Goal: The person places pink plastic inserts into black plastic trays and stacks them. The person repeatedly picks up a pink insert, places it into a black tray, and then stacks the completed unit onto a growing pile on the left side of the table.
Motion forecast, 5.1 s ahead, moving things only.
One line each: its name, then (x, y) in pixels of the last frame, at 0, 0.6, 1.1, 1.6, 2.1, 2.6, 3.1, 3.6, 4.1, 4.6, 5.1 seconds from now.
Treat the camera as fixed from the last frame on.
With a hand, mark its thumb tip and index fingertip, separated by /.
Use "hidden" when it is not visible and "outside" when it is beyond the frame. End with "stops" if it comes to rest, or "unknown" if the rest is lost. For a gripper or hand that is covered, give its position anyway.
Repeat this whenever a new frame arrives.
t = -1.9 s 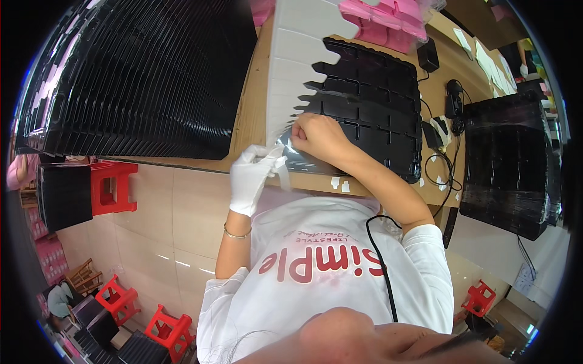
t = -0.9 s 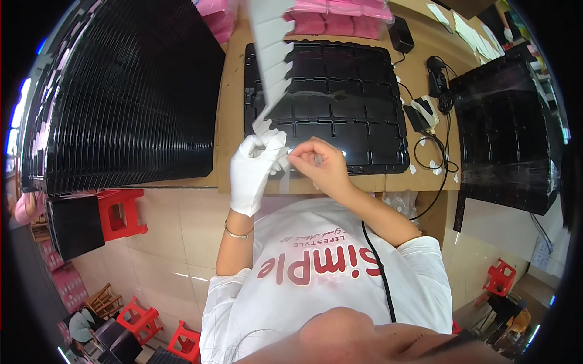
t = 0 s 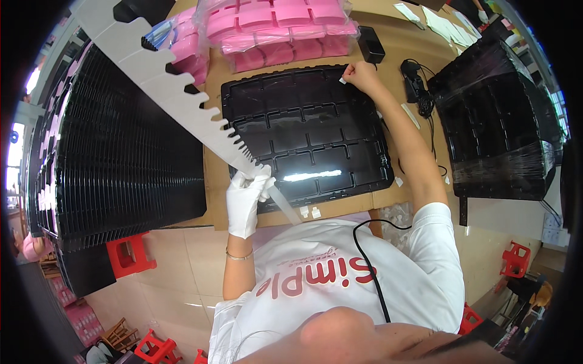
long white serrated sticker strip: (178, 102) (193, 98) (230, 100) (211, 117) (219, 106) (113, 225) (156, 150) (191, 115) stops
pink slotted insert sheet: hidden hidden hidden hidden hidden hidden hidden (268, 12) (270, 13) outside (281, 26)
small white adhesive tab: (343, 80) (341, 108) hidden hidden hidden hidden hidden hidden hidden hidden hidden
small white adhesive tab: hidden hidden (297, 178) (367, 165) (367, 170) (434, 215) hidden hidden hidden hidden hidden
left hand: (265, 170)/(264, 168) (269, 168)/(266, 168) (288, 166)/(284, 173) (296, 174)/(292, 175) (294, 172)/(289, 175) (256, 239)/(257, 238) (243, 234)/(242, 236) (250, 256)/(235, 254) (176, 175)/(194, 203) (264, 50)/(272, 44) (206, 59)/(253, 45)
right hand: (344, 77)/(347, 77) (347, 102)/(343, 100) (304, 184)/(306, 180) (371, 164)/(376, 161) (370, 172)/(374, 171) (436, 215)/(438, 215) (423, 134)/(427, 129) (296, 26)/(291, 17) (297, 24)/(298, 18) outside (354, 23)/(343, 23)

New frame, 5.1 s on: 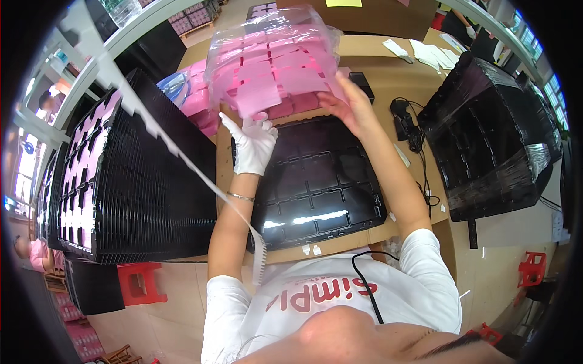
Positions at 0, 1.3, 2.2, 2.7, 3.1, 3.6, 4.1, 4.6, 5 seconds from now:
pink slotted insert sheet: (278, 84) (302, 176) stops
left hand: (216, 118)/(255, 104) (258, 217)/(253, 231) (240, 169)/(234, 165) (255, 163)/(245, 154) (277, 224)/(275, 202) (258, 245)/(258, 240) (246, 229)/(234, 221) (251, 226)/(243, 210) (253, 227)/(242, 210)
right hand: (338, 77)/(330, 76) (365, 193)/(373, 179) (359, 143)/(360, 136) (340, 137)/(344, 131) (359, 212)/(350, 193) (373, 222)/(371, 207) (365, 210)/(366, 194) (334, 138)/(335, 131) (269, 153)/(266, 145)

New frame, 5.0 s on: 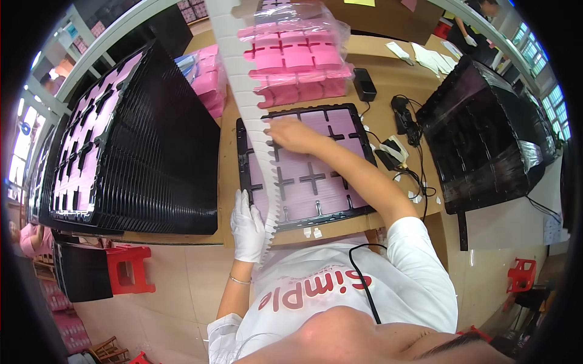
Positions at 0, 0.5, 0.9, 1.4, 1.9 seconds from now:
black plastic tray: (306, 164) (308, 163) (301, 156) (92, 142) (101, 130)
pink slotted insert sheet: (305, 161) (308, 160) (302, 153) (88, 133) (97, 126)
left hand: (254, 209)/(244, 192) (251, 205)/(237, 192) (251, 198)/(233, 178) unknown
right hand: (274, 137)/(271, 129) (365, 164)/(370, 149) (377, 170)/(374, 160) (378, 180)/(374, 161) (377, 182)/(374, 168)

